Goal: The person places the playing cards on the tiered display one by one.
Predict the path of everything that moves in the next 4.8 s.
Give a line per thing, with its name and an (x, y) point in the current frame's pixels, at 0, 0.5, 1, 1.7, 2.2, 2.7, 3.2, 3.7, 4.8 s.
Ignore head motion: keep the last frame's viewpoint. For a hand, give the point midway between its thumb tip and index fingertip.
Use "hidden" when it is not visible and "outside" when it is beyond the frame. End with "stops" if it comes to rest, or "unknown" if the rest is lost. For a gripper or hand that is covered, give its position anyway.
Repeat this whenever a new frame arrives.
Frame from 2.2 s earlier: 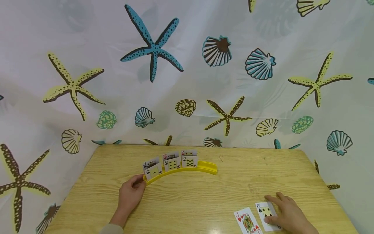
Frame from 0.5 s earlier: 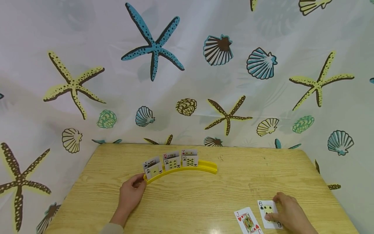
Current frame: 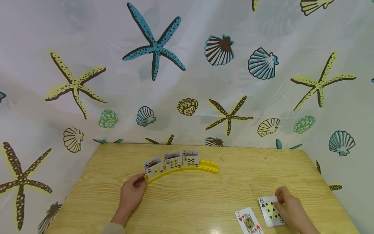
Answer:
six of spades card: (272, 211) (260, 192) (247, 181) (232, 170) (223, 162) (217, 157) (213, 156) stops
right hand: (256, 191) (247, 176) (235, 169) (222, 161) (214, 154) (208, 150) (205, 149) (203, 150) (213, 157)

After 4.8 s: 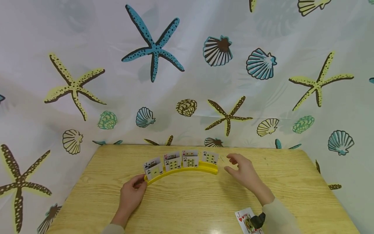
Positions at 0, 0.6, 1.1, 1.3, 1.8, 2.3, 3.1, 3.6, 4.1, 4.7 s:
jack of hearts card: (248, 224) (248, 224) (248, 224) (248, 224) (249, 223) (248, 222) (249, 221) (249, 220) (248, 216) (235, 191)
right hand: (212, 157) (223, 174) (228, 188) (229, 195) (231, 205) (231, 206) (231, 206) (232, 206) (233, 196) (225, 179)

